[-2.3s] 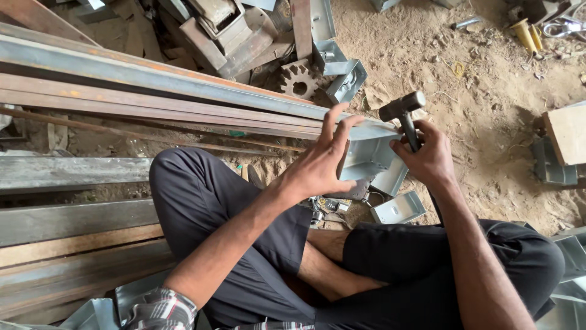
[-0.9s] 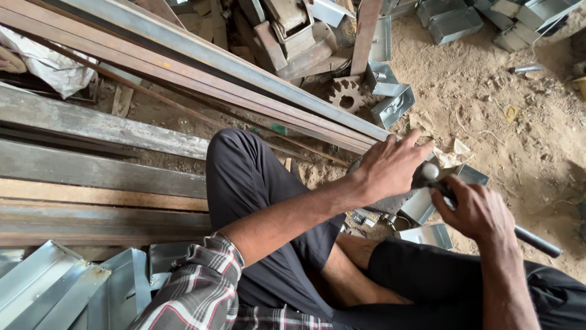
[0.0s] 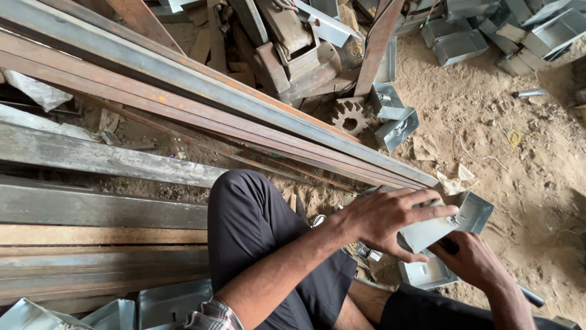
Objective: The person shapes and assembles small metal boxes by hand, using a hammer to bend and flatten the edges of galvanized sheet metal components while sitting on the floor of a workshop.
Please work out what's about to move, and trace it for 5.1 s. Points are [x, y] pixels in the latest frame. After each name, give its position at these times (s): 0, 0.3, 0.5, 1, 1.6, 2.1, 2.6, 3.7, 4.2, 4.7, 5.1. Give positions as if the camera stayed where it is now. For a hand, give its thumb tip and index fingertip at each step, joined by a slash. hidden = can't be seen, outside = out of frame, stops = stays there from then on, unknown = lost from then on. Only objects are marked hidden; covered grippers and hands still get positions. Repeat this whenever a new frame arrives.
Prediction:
hammer with black handle: [449, 245] [446, 248] [446, 247] [443, 248] [442, 251] [443, 252] [443, 251] [441, 251] [440, 251] [442, 229] [440, 232]
galvanized sheet metal box: [427, 227] [429, 224] [429, 222] [432, 229] [428, 231] [429, 232] [429, 231] [427, 229] [427, 229] [427, 215] [431, 215]
left hand: [422, 263]/[452, 211] [429, 261]/[452, 202] [432, 261]/[451, 199] [429, 265]/[455, 209] [415, 267]/[457, 215] [419, 272]/[458, 214] [426, 266]/[456, 212] [423, 263]/[456, 208] [422, 263]/[457, 208] [410, 254]/[459, 199] [422, 255]/[460, 194]
right hand: [430, 246]/[436, 245] [432, 247]/[434, 250] [430, 246]/[436, 252] [429, 248]/[434, 255] [425, 249]/[432, 258] [428, 249]/[432, 254] [430, 250]/[434, 258] [425, 249]/[430, 259] [425, 248]/[432, 258] [431, 233]/[442, 233] [430, 235]/[443, 234]

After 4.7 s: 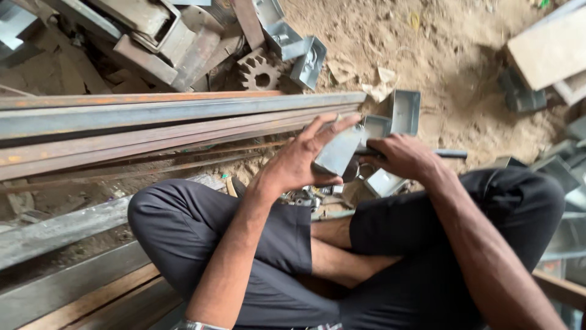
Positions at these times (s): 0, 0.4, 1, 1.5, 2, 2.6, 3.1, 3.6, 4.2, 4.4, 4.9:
hammer with black handle: [371, 150] [370, 154] [380, 149] [374, 149] [374, 148] [362, 154] [363, 152] [374, 147] [384, 150] [389, 156] [391, 161]
galvanized sheet metal box: [339, 150] [340, 149] [335, 151] [338, 147] [337, 146] [340, 144] [341, 146] [339, 147] [347, 152] [351, 157] [356, 160]
left hand: [343, 192]/[356, 121] [350, 189]/[353, 117] [344, 185]/[338, 115] [344, 181]/[341, 114] [344, 180]/[341, 114] [345, 176]/[339, 120] [344, 180]/[348, 116] [344, 180]/[338, 123] [353, 181]/[348, 127] [357, 186]/[353, 129] [359, 193]/[356, 130]
right hand: [363, 160]/[374, 154] [362, 161]/[374, 154] [382, 158]/[398, 159] [376, 155]/[386, 155] [372, 154]/[380, 149] [359, 160]/[374, 157] [363, 157]/[381, 160] [367, 148]/[375, 147] [381, 156]/[381, 149] [387, 163]/[386, 156] [387, 170]/[387, 163]

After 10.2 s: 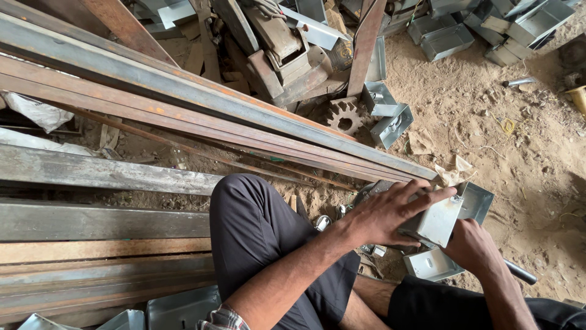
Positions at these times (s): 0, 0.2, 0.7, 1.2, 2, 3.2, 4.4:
left hand: [419, 252]/[449, 191] [419, 252]/[449, 191] [424, 258]/[448, 191] [416, 252]/[446, 190] [425, 252]/[436, 184] stops

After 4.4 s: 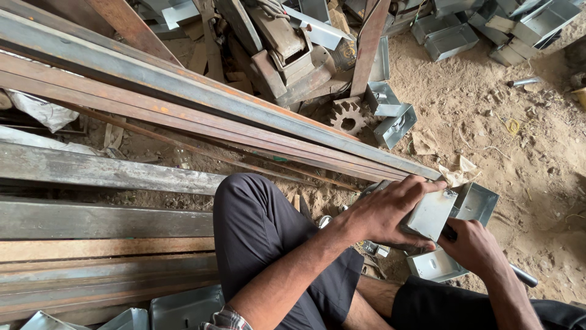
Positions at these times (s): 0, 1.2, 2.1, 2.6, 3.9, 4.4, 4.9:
hammer with black handle: [449, 232] [447, 217] [481, 213] [493, 201] [495, 202] [497, 200] [516, 202]
galvanized sheet metal box: [429, 213] [423, 205] [420, 193] [389, 194] [422, 191] [433, 206] [415, 171]
left hand: [429, 251]/[439, 185] [406, 236]/[439, 185] [407, 221]/[411, 157] [363, 211]/[366, 160] [426, 227]/[404, 163] [412, 230]/[421, 195] [391, 181]/[402, 160]
right hand: [440, 237]/[445, 238] [454, 206]/[459, 236] [493, 205]/[477, 228] [515, 196]/[486, 216] [518, 201]/[484, 217] [520, 201]/[487, 213] [539, 203]/[505, 208]

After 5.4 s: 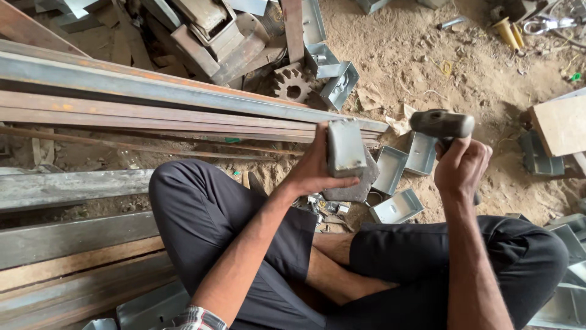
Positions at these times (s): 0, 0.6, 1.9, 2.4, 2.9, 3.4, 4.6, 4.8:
hammer with black handle: [446, 139] [414, 151] [451, 153] [418, 148] [412, 154] [406, 153] [431, 158] [397, 149]
galvanized sheet metal box: [346, 148] [355, 160] [358, 155] [348, 159] stops
left hand: [359, 186]/[338, 123] [358, 194]/[344, 131] [365, 192]/[352, 124] [351, 179]/[331, 145] [349, 181]/[330, 153] [349, 173]/[328, 152] [327, 174]/[328, 153] [332, 176]/[329, 154]
right hand: [469, 129]/[442, 150] [437, 134]/[419, 160] [473, 143]/[452, 172] [433, 135]/[417, 154] [427, 142]/[415, 157] [420, 142]/[407, 162] [439, 142]/[413, 150] [412, 139]/[415, 169]

